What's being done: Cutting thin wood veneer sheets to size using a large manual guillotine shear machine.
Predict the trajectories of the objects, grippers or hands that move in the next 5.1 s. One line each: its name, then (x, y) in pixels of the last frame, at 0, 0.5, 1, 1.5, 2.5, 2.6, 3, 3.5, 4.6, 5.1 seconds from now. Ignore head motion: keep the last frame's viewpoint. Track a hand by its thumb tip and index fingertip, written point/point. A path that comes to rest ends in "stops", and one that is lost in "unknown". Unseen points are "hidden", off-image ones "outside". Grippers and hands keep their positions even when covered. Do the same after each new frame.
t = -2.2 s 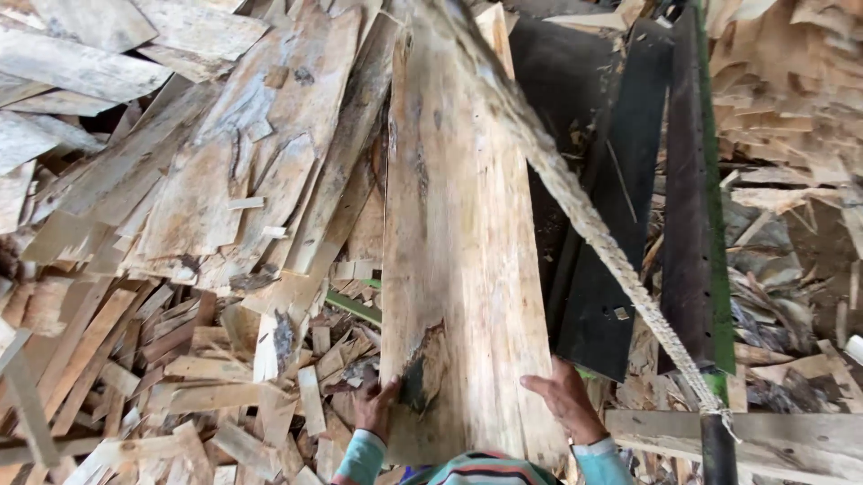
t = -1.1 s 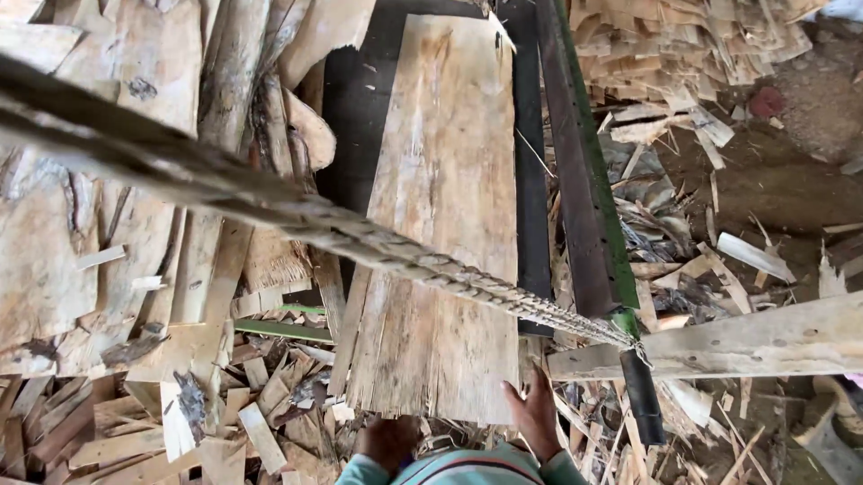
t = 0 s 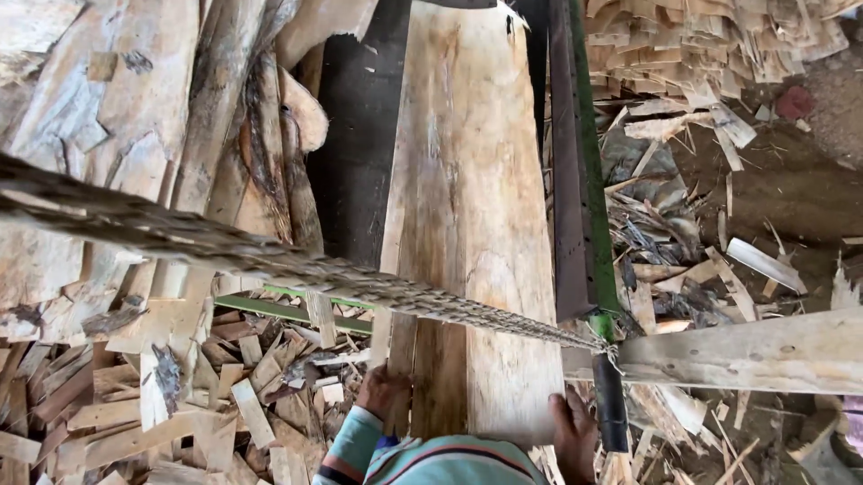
large rectangular veneer sheet: (468, 209) (478, 194) (478, 168) (479, 170) (476, 170) (474, 164) (463, 167) (459, 199) (462, 210) (423, 150)
green guillotine blade arm with black handle: (580, 182) (580, 182) (570, 169) (554, 176) (558, 180) (544, 188) (568, 174) (564, 148) stops
braided rope: (310, 272) (310, 272) (310, 272) (336, 332) (444, 429) (323, 417) (336, 393) (302, 285) stops
left hand: (408, 382)/(410, 373) (424, 358)/(417, 349) (391, 274)/(406, 271) (428, 283)/(420, 279) (433, 272)/(421, 264) (435, 274)/(422, 266) (410, 306)/(406, 297) (384, 373)/(368, 368) (399, 312)/(385, 304) (371, 314)/(361, 312)
right hand: (557, 405)/(553, 399) (561, 381)/(558, 377) (576, 373)/(586, 362) (563, 372)/(575, 359) (563, 379)/(577, 373) (532, 387)/(545, 380) (575, 377)/(597, 352) (542, 388)/(542, 385) (493, 392)/(504, 368) unknown

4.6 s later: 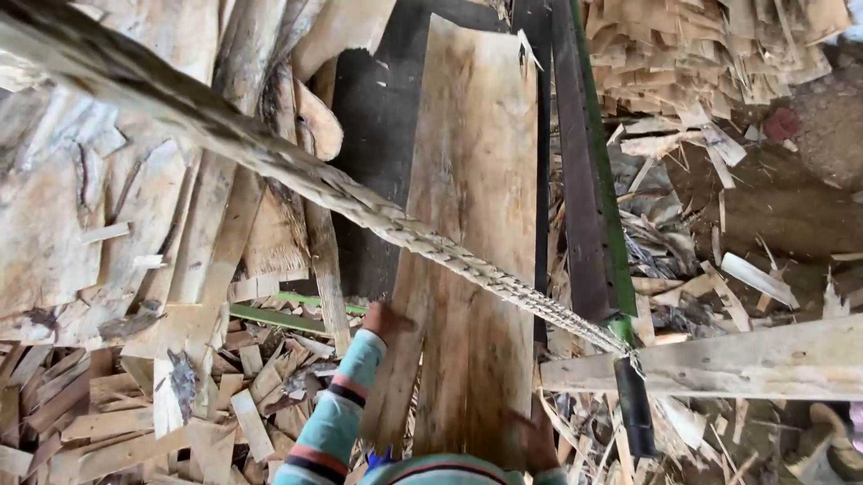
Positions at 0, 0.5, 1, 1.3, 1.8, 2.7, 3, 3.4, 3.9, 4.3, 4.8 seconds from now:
large rectangular veneer sheet: (475, 229) (423, 180) (184, 152) outside outside stops
narrow veneer piece with notched ends: (166, 91) (166, 91) (166, 91) (166, 91) (166, 91) (166, 91) (166, 91) (166, 91) (166, 91) (173, 66) (159, 94)
broad torn veneer piece: (43, 236) (43, 236) (43, 236) (43, 236) (43, 236) (43, 236) (43, 236) (43, 236) (43, 236) outside outside
left hand: (412, 328)/(397, 320) (393, 330)/(381, 328) (219, 342)/(217, 332) (129, 308)/(125, 301) (134, 321)/(79, 319) (315, 314)/(309, 300) (230, 295)/(229, 287) (171, 297)/(176, 295) (156, 269)/(164, 264) (157, 259)/(166, 268) (132, 278)/(147, 287)

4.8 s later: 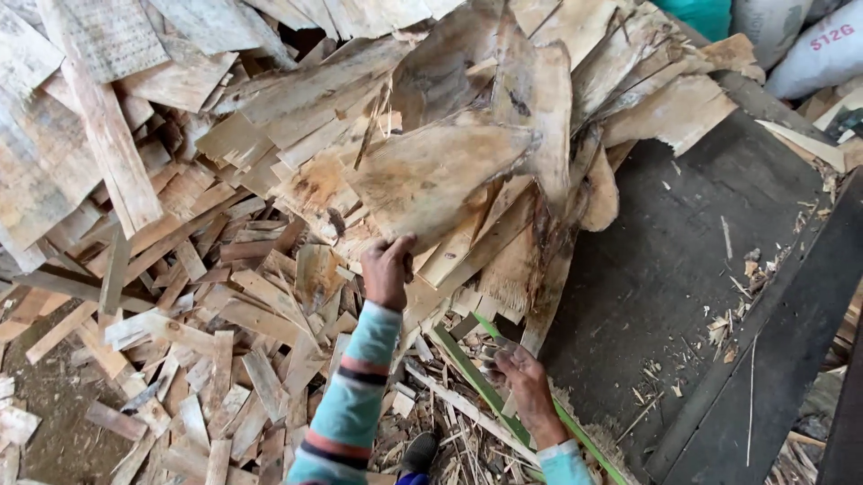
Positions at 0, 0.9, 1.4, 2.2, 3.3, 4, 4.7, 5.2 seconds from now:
narrow veneer piece with notched ends: (533, 115) (547, 150) (515, 246) (523, 291) (542, 343) (546, 334) (700, 398) (811, 430)
broad torn veneer piece: (431, 175) (376, 181) (378, 193) (361, 177) stops
long thin veneer strip: hidden (487, 224) (447, 261) (435, 215) (422, 198) (474, 308) (283, 192) (354, 301)
left hand: (409, 236)/(411, 249) (330, 222)/(338, 225) (343, 232)/(346, 236) (451, 242)/(455, 248) (439, 225)/(429, 216) (476, 328)/(479, 327) (297, 200)/(291, 199) outside/(569, 448)
right hand: (498, 353)/(492, 347) (526, 274)/(517, 275) (542, 427)/(537, 428) outside outside (580, 418)/(585, 414) (689, 477)/(695, 482) outside

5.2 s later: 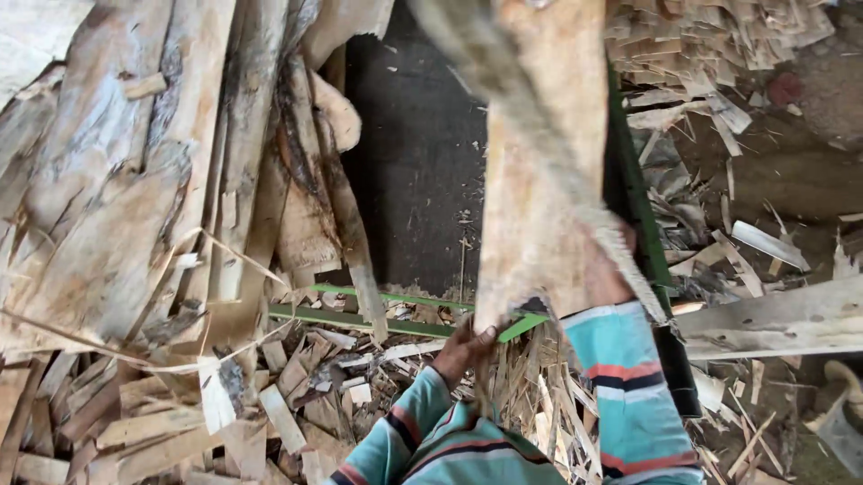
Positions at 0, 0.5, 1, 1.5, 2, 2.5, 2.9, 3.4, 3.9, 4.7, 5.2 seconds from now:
green guillotine blade arm with black handle: (636, 202) (636, 202) (686, 151) (716, 142) (647, 172) (747, 148) (752, 133) (761, 133) (743, 132) (635, 135) (604, 169)
narrow veneer piece with notched ends: (542, 162) (512, 200) (543, 183) (548, 167) (541, 179) (520, 173) (511, 182) (541, 149) (529, 174) (521, 165) (528, 170)
braided rope: (546, 148) (546, 148) (546, 148) (440, 246) (404, 350) (524, 276) (599, 259) (599, 259) (599, 259) (512, 289) (439, 347)
left hand: (489, 331)/(471, 304) (485, 329)/(490, 336) (515, 291)/(517, 294) (526, 266)/(524, 268) (513, 286)/(510, 285) (504, 287)/(473, 260) (541, 259)/(531, 241) (493, 227)/(494, 216) (501, 242)/(491, 212) (499, 226)/(485, 202) (506, 227)/(491, 203)
right hand: (579, 224)/(573, 216) (631, 351)/(615, 343) (640, 341)/(654, 312) (666, 327)/(692, 293) (589, 365)/(610, 342) (647, 337)/(662, 312) (655, 335)/(664, 320) (659, 335)/(669, 317) (650, 345)/(663, 315) (612, 329)/(624, 306) (575, 352)/(586, 334)

